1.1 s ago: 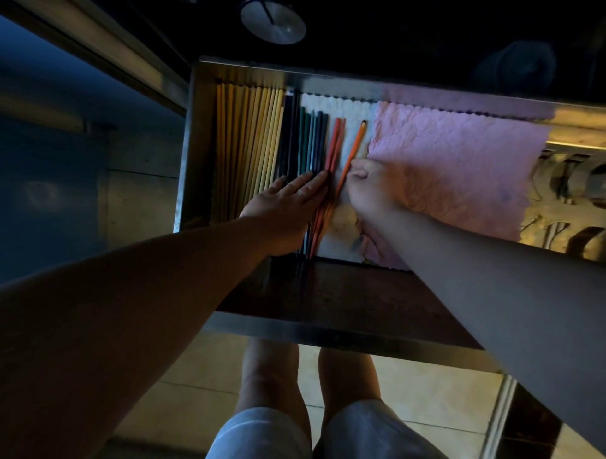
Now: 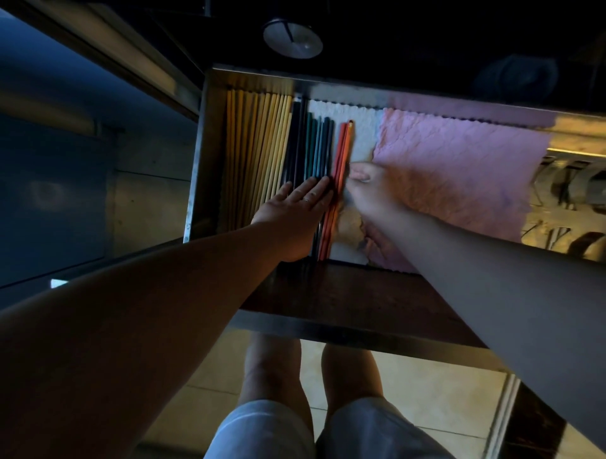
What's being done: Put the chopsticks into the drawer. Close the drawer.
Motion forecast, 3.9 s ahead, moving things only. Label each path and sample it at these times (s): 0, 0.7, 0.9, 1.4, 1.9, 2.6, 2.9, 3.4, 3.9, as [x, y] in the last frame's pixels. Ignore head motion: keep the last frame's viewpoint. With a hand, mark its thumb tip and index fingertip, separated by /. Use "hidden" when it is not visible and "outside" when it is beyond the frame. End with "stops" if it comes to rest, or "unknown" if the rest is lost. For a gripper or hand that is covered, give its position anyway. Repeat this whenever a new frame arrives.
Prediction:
metal kitchen drawer: [431, 214] [431, 214] [431, 214] [431, 214] [431, 214] [463, 170] [466, 140] [477, 125] [476, 109]
left hand: [305, 224]/[332, 182] [387, 317]/[365, 254] [383, 403]/[360, 319] [348, 422]/[332, 389] [273, 348]/[324, 339] [304, 281]/[368, 276] [304, 178]/[383, 201] outside/[389, 88] outside
right hand: [350, 184]/[351, 177] [447, 317]/[456, 256] [478, 411]/[492, 329] outside/[504, 416] outside/[522, 361] outside/[574, 273] outside/[599, 209] outside outside

